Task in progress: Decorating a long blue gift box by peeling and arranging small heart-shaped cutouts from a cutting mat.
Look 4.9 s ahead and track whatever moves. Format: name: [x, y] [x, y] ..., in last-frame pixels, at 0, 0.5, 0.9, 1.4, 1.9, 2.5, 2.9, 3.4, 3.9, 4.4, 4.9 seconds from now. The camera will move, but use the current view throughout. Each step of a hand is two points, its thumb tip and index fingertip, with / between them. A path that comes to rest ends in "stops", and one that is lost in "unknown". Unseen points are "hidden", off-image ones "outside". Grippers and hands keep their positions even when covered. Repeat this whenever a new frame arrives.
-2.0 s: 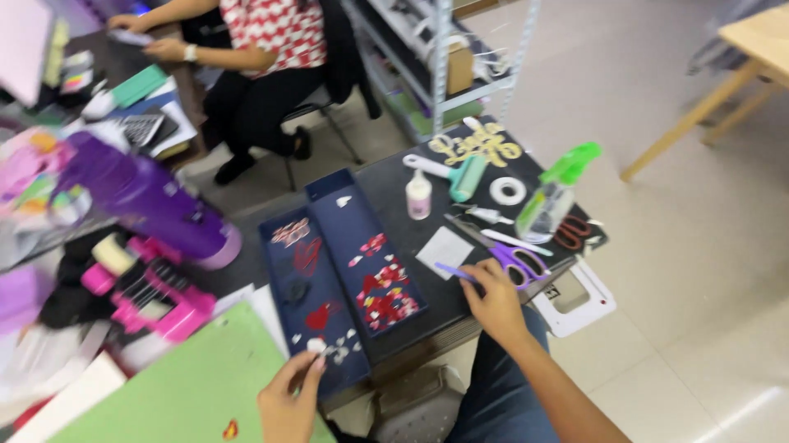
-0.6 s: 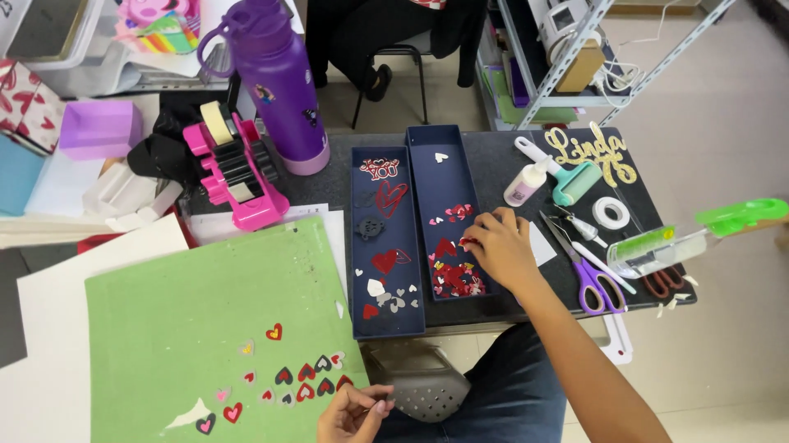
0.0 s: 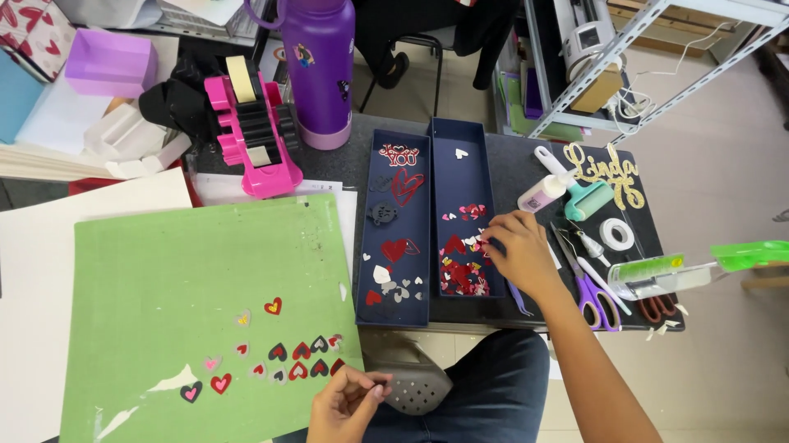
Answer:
black heart cutout: [375, 386] [375, 382] [376, 385] [378, 383] [384, 383] [401, 364] [392, 375] [387, 375] [383, 381] stops
left hand: [380, 388]/[372, 393] [374, 386]/[367, 390] [376, 388]/[368, 391] [377, 388]/[370, 392] [380, 387]/[375, 390] [394, 371]/[403, 349] [387, 377]/[396, 364] [384, 378]/[390, 368] [381, 381]/[385, 377] [377, 381]/[383, 377] [374, 383]/[380, 379]
right hand: [484, 247]/[485, 241] [477, 253]/[476, 248] [463, 260]/[472, 257] [471, 246]/[466, 244] [458, 243]/[454, 240] [458, 257]/[462, 262] [467, 244]/[454, 232] [447, 270]/[447, 270] [461, 265]/[452, 260] [482, 221]/[481, 211] [478, 227]/[474, 221]

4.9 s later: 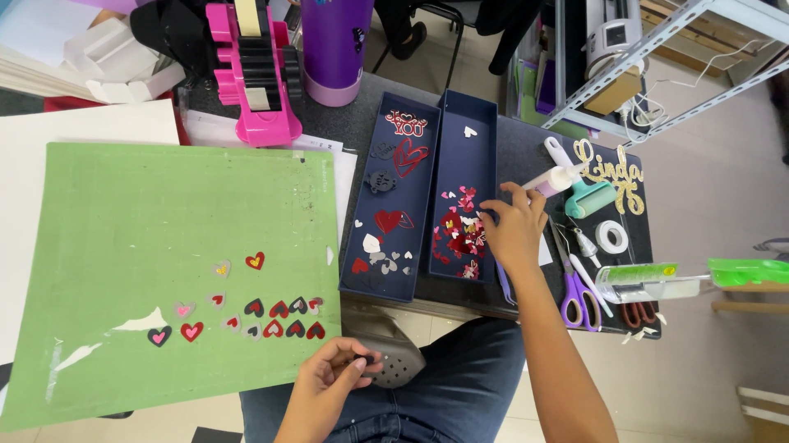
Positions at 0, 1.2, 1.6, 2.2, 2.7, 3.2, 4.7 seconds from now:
black heart cutout: [365, 359] [362, 362] [363, 361] [361, 363] [397, 327] [456, 331] [525, 296]
small red heart cutout with white back: hidden hidden [480, 216] [485, 216] [457, 239] [482, 342] [536, 376]
left hand: [360, 359]/[366, 356] [359, 364]/[365, 359] [362, 363]/[367, 360] [360, 366]/[365, 362] [398, 332]/[405, 323] [471, 339]/[482, 325] [518, 336]/[522, 338]
right hand: [484, 216]/[481, 209] [465, 214]/[465, 213] [484, 217]/[483, 221] [486, 215]/[492, 218] [458, 238]/[459, 232] [488, 345]/[494, 335] [533, 377]/[539, 372]

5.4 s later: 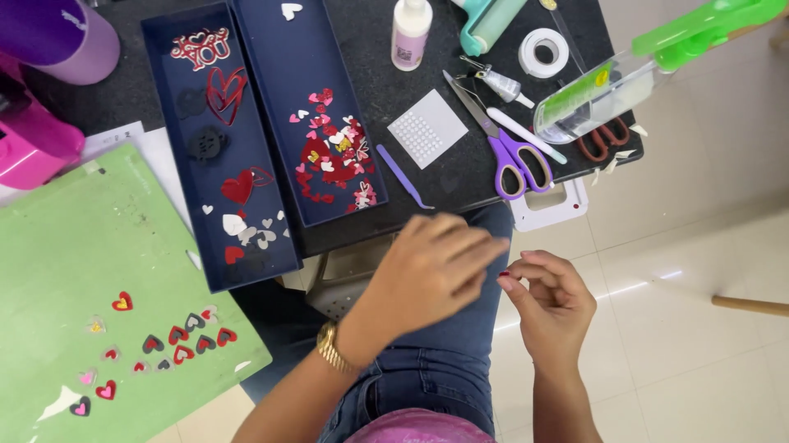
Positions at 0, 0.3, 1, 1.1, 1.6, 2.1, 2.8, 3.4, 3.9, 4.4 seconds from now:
purple tweezers: [402, 177] [402, 177] [402, 177] [402, 177] [405, 175] [478, 175] [487, 182] [455, 168] stops
small red heart cutout with white back: [504, 273] [469, 280] [382, 298] hidden hidden hidden hidden hidden hidden hidden
white sheet of adhesive foam squares: [428, 128] [428, 128] [428, 128] [428, 128] [428, 128] [428, 128] [448, 133] stops
left hand: [485, 267]/[504, 244] [447, 290]/[458, 286] [379, 315]/[377, 294] [362, 317]/[363, 302] [334, 314]/[331, 295] [329, 257]/[333, 241] [457, 121]/[459, 111] [454, 123]/[457, 113] [451, 126]/[455, 116] [449, 127]/[454, 117]
right hand: [503, 280]/[525, 258] [461, 295]/[472, 263] [387, 306]/[383, 288] [419, 251]/[429, 278] [414, 194]/[421, 194] [478, 182]/[468, 162] [471, 185]/[474, 168] [440, 166]/[442, 160] stops

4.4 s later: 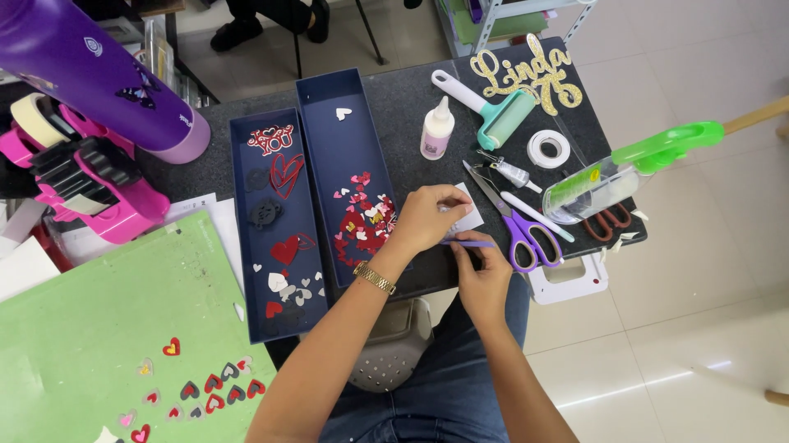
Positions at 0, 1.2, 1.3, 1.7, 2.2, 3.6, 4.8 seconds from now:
purple tweezers: [469, 244] [594, 388] [592, 428] outside outside outside [420, 247]
small red heart cutout with white back: hidden [470, 305] [471, 346] [455, 410] [453, 409] [413, 328] [401, 347]
left hand: [468, 209]/[472, 201] [472, 316]/[472, 296] [472, 356]/[474, 334] [450, 428]/[459, 393] [449, 426]/[456, 395] [414, 336]/[409, 311] [396, 351]/[398, 341]
right hand: [454, 242]/[456, 237] [563, 379]/[582, 368] [558, 406]/[584, 404] outside outside [471, 416]/[451, 418] [411, 379]/[407, 367]

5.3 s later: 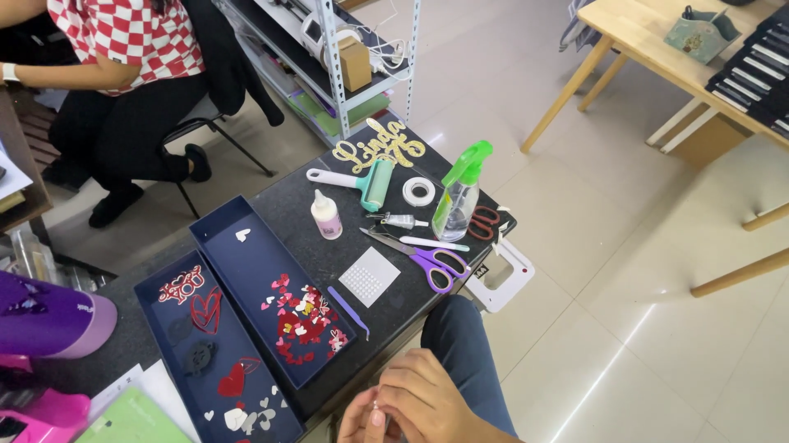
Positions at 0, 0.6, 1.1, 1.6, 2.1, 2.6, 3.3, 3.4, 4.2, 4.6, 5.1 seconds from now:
small red heart cutout with white back: [376, 404] [373, 393] [381, 387] [400, 382] [414, 395] [425, 410] [429, 410] [429, 411] [413, 403] [323, 431] [309, 435]
left hand: [380, 412]/[380, 394] [377, 404]/[365, 384] [384, 400]/[386, 388] [401, 393]/[405, 386] [418, 400]/[413, 394] [429, 417]/[423, 412] [432, 417]/[427, 413] [432, 418]/[427, 414] [411, 407]/[417, 396] [320, 434]/[326, 421] outside/[308, 421]
right hand: [380, 401]/[377, 396] [379, 396]/[379, 393] [382, 387]/[383, 385] [400, 381]/[403, 387] [419, 395]/[414, 397] [427, 415]/[426, 412] [434, 412]/[435, 411] [435, 414]/[435, 409] [459, 416]/outside [399, 360]/[385, 355] [354, 314]/[360, 311]

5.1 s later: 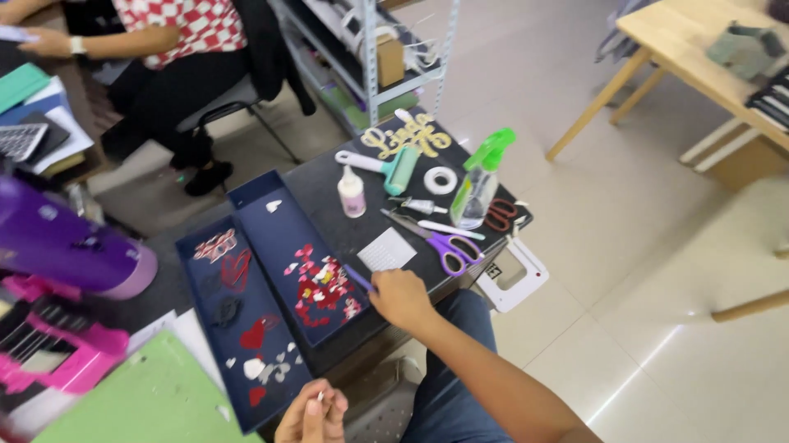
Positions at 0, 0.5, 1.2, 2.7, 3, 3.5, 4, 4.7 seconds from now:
purple tweezers: [360, 279] [442, 284] [463, 322] [476, 317] [482, 315] [484, 317] [507, 305] [551, 297]
small red heart cutout with white back: [320, 396] [342, 393] [419, 375] [432, 356] [429, 357] [427, 356] [454, 336] [497, 322]
left hand: [315, 403]/[321, 384] [341, 393]/[351, 382] [421, 373]/[418, 366] [436, 360]/[431, 348] [437, 366]/[433, 349] [427, 364]/[430, 355] unknown
right hand: [371, 291]/[378, 290] [440, 285]/[436, 272] [442, 344]/[449, 332] [449, 336]/[459, 331] [455, 334]/[464, 329] [452, 336]/[465, 333] [480, 322]/[492, 317] [522, 308]/[530, 309]

